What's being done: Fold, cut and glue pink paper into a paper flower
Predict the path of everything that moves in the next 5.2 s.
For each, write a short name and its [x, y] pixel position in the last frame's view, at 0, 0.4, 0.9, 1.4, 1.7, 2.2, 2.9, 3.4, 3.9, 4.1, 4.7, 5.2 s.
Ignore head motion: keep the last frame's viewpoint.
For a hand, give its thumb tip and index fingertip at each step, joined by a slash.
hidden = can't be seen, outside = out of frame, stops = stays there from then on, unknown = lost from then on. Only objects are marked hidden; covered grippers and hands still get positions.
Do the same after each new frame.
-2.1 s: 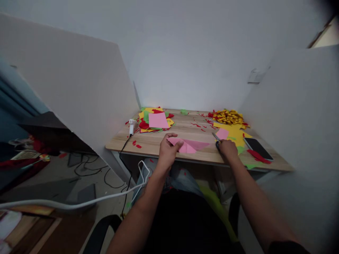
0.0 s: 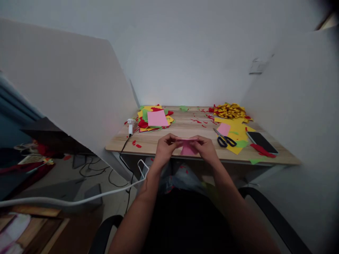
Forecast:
folded pink paper: [187, 147] [182, 146] [185, 148] [180, 155] [182, 168] [184, 173] [186, 177] [186, 179] [189, 185] [187, 185] [187, 179] [185, 182]
left hand: [183, 141]/[180, 142] [175, 152]/[180, 151] [180, 158]/[181, 153] [180, 156]/[179, 154] [183, 158]/[179, 165] [185, 159]/[187, 169] [181, 162]/[185, 172] [184, 165]/[185, 172] [184, 163]/[186, 165] [184, 162]/[185, 163] [182, 160]/[183, 163] [182, 159]/[182, 167]
right hand: [189, 141]/[187, 142] [192, 152]/[184, 149] [188, 160]/[185, 154] [184, 154]/[184, 158] [186, 157]/[187, 159] [190, 162]/[185, 160] [196, 170]/[190, 163] [196, 171]/[189, 162] [194, 166]/[196, 175] [193, 166]/[193, 173] [198, 161]/[199, 173] [192, 165]/[196, 174]

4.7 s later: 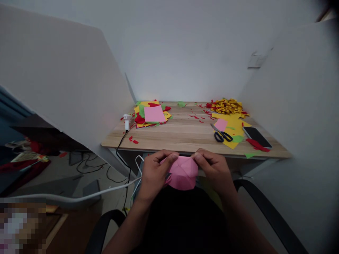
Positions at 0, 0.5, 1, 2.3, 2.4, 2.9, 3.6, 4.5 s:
folded pink paper: [183, 173] [181, 176] [182, 176] [197, 138] [190, 138] [186, 139] [181, 134] [163, 146]
left hand: [178, 155]/[179, 158] [178, 154]/[178, 162] [181, 155]/[177, 172] [192, 154]/[190, 159] [188, 153]/[187, 159] [185, 155]/[181, 165] [185, 148]/[183, 151] [178, 156]/[177, 159]
right hand: [194, 155]/[195, 168] [188, 160]/[192, 168] [187, 159]/[193, 168] [197, 166]/[198, 165] [198, 164]/[197, 163] [183, 158]/[183, 172] [200, 152]/[206, 147] [182, 157]/[177, 154]

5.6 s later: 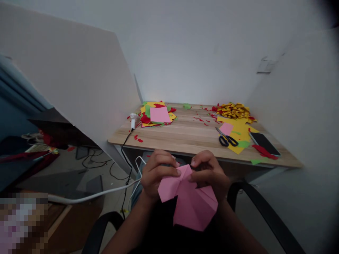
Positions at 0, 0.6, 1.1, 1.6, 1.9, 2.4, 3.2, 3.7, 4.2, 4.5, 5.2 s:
folded pink paper: [188, 196] [188, 140] [178, 137] [178, 144] [180, 155] [191, 172] [182, 178] [179, 175] [183, 176] [185, 179] [184, 183]
left hand: [180, 176]/[181, 174] [184, 159]/[183, 155] [181, 153]/[179, 150] [181, 152]/[170, 141] [178, 154]/[173, 141] [185, 158]/[185, 161] [183, 156]/[182, 162] [179, 155]/[177, 157] [183, 161]/[183, 164] [187, 165]/[188, 166] [192, 176]/[189, 170]
right hand: [190, 176]/[186, 181] [187, 158]/[188, 153] [190, 153]/[188, 154] [191, 158]/[195, 147] [187, 158]/[185, 159] [185, 159]/[189, 158] [187, 169]/[179, 167] [184, 174]/[178, 166] [183, 167]/[185, 170] [187, 166]/[191, 177] [190, 165]/[192, 175]

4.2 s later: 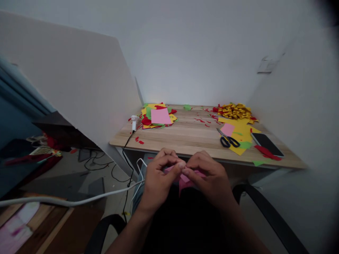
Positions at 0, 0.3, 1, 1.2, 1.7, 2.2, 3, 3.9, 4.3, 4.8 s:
folded pink paper: [184, 178] [186, 180] [185, 185] [189, 187] [195, 195] [190, 185] [187, 186] [184, 145] [187, 150] [197, 151]
left hand: [184, 163]/[184, 166] [188, 167]/[189, 168] [194, 178]/[190, 172] [194, 177]/[190, 170] [195, 176]/[189, 173] [186, 165]/[183, 165] [189, 166]/[182, 157] [175, 146]/[171, 144] [174, 152]/[169, 154] [180, 156]/[178, 151]
right hand: [184, 169]/[186, 172] [188, 168]/[193, 178] [191, 166]/[194, 177] [197, 159]/[198, 179] [193, 162]/[201, 178] [188, 167]/[196, 176] [184, 167]/[195, 176] [195, 173]/[186, 167] [180, 173]/[174, 170] [183, 171]/[178, 171]

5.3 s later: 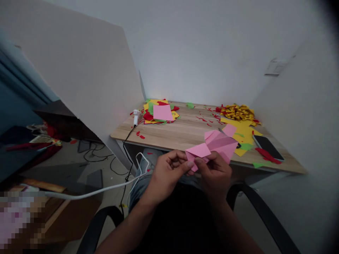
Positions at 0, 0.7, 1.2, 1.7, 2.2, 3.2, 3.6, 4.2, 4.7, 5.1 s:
folded pink paper: [211, 148] [190, 164] [179, 166] [181, 175] [179, 180] [182, 164] [185, 171] [185, 165] [185, 170] [188, 178]
left hand: [199, 163]/[192, 165] [184, 154]/[183, 144] [181, 154]/[178, 153] [183, 159]/[186, 159] [188, 164]/[182, 160] [177, 149]/[174, 149] [187, 166]/[179, 153] [184, 157]/[179, 146] [186, 162]/[177, 147] [184, 157]/[180, 156]
right hand: [197, 157]/[201, 165] [200, 156]/[197, 149] [183, 156]/[183, 163] [187, 156]/[185, 161] [184, 159]/[182, 164] [183, 163]/[183, 162] [187, 162]/[187, 167] [188, 158]/[187, 166] [186, 160]/[189, 174] [185, 161]/[190, 168]

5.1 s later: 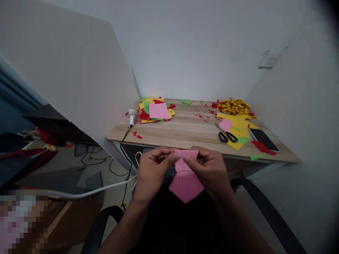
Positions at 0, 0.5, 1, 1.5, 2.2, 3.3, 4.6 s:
folded pink paper: [186, 176] [186, 178] [185, 175] [187, 177] [190, 177] [180, 120] [179, 119]
left hand: [181, 155]/[177, 154] [182, 157]/[178, 158] [179, 155]/[171, 163] [188, 163]/[181, 170] [187, 164]/[181, 168] [179, 124]/[180, 125] [179, 126]/[179, 125]
right hand: [182, 159]/[188, 165] [183, 165]/[188, 171] [185, 160]/[190, 168] [188, 157]/[198, 172] [183, 154]/[192, 165] [181, 123]/[181, 124] [179, 125]/[179, 124]

